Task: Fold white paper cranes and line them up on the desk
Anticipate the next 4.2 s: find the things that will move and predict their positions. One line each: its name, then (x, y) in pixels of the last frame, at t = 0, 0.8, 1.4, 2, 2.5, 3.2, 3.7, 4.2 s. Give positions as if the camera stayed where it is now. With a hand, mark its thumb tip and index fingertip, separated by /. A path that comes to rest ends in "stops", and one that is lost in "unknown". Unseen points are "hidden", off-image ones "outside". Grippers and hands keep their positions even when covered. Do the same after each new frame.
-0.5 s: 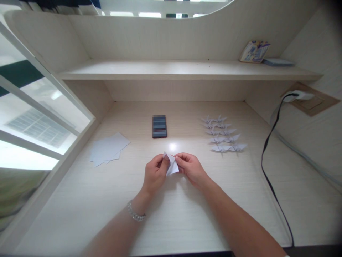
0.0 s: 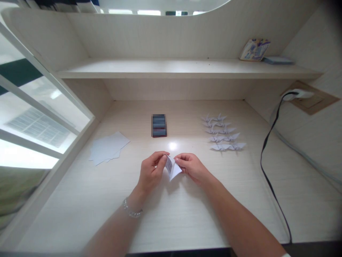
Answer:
partly folded white paper: (173, 167) (171, 160) (172, 157) (170, 160) (170, 162) stops
left hand: (166, 158)/(169, 155) (172, 159)/(172, 155) (172, 162)/(172, 153) (170, 160)/(170, 156) (171, 160)/(170, 156) (173, 161)/(174, 157) (173, 163)/(174, 158) (175, 165)/(174, 155)
right hand: (175, 160)/(175, 163) (178, 154)/(175, 154) (177, 158)/(173, 157) stops

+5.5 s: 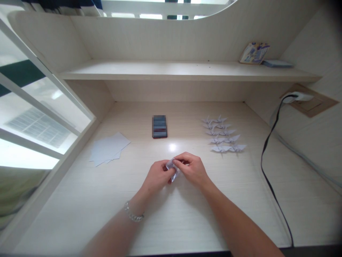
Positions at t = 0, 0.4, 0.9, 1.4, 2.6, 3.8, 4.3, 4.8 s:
left hand: (175, 169)/(176, 174) (174, 172)/(175, 176) (174, 166)/(176, 168) (172, 165)/(174, 155) (173, 166)/(174, 161) (173, 162)/(175, 160) (169, 158)/(173, 158) (171, 161)/(174, 159)

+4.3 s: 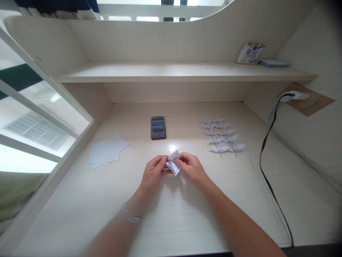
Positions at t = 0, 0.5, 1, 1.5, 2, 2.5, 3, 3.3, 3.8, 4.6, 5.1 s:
partly folded white paper: (173, 163) (174, 165) (175, 164) (175, 164) (175, 164) (176, 164) (175, 164) (175, 165) (174, 168) (174, 176) (175, 178)
left hand: (167, 159)/(172, 159) (170, 162)/(172, 160) (171, 164)/(173, 162) (171, 163)/(173, 162) (172, 165)/(173, 162) (174, 166)/(174, 162) (171, 162)/(172, 161) (172, 164)/(173, 162) (173, 164)/(174, 163) (175, 169)/(176, 171) (175, 173)/(175, 176)

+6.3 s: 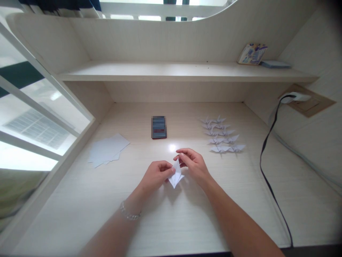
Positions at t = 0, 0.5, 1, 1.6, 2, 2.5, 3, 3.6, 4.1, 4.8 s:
partly folded white paper: (176, 175) (176, 173) (172, 164) (171, 161) (171, 162) (172, 164) (173, 168) stops
left hand: (175, 170)/(175, 173) (175, 168)/(176, 171) (174, 165)/(173, 160) (175, 168)/(172, 157) (174, 167)/(173, 157) (175, 167)/(173, 159) (171, 165)/(172, 162) stops
right hand: (181, 155)/(177, 153) (180, 156)/(176, 154) (175, 162)/(174, 161) (175, 161)/(174, 158) (174, 162)/(174, 159) (174, 162)/(173, 161) (173, 164)/(172, 163) (173, 164)/(172, 163) stops

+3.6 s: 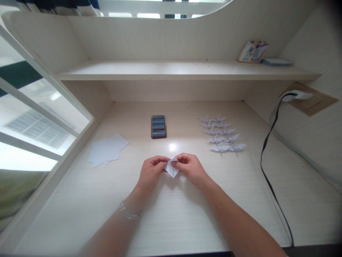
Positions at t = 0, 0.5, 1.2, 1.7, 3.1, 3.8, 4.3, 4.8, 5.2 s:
partly folded white paper: (172, 168) (172, 166) (172, 168) (171, 159) (172, 163) (174, 153) (174, 157) stops
left hand: (169, 164)/(171, 161) (169, 162)/(169, 159) (170, 163)/(169, 160) (173, 165)/(172, 162) (171, 162)/(171, 162) (172, 154)/(172, 155) (173, 156)/(173, 158) (168, 155)/(170, 152) (170, 158)/(170, 154)
right hand: (173, 164)/(172, 163) (175, 163)/(173, 160) (175, 164)/(174, 162) (177, 159)/(180, 157) (175, 157)/(172, 161) (172, 151)/(173, 154) (177, 152)/(173, 156) (178, 150)/(176, 155) (175, 156)/(175, 156)

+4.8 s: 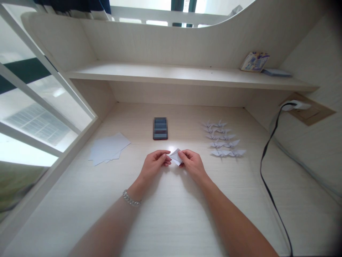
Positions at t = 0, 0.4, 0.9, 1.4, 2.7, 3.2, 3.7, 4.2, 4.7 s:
partly folded white paper: (175, 157) (175, 159) (172, 156) (174, 157) (175, 156) (171, 163) (171, 163) (169, 164) (170, 161)
left hand: (170, 156)/(171, 154) (172, 160)/(171, 156) (170, 156)/(170, 152) (170, 157)/(170, 153) (171, 158)/(171, 153) (173, 162)/(173, 157) (170, 162)/(172, 157) (173, 163)/(173, 158) (169, 159)/(170, 153)
right hand: (180, 153)/(176, 157) (176, 158)/(176, 158) (176, 159)/(174, 157) (176, 160)/(174, 156) (181, 154)/(178, 151) (179, 157)/(174, 156) stops

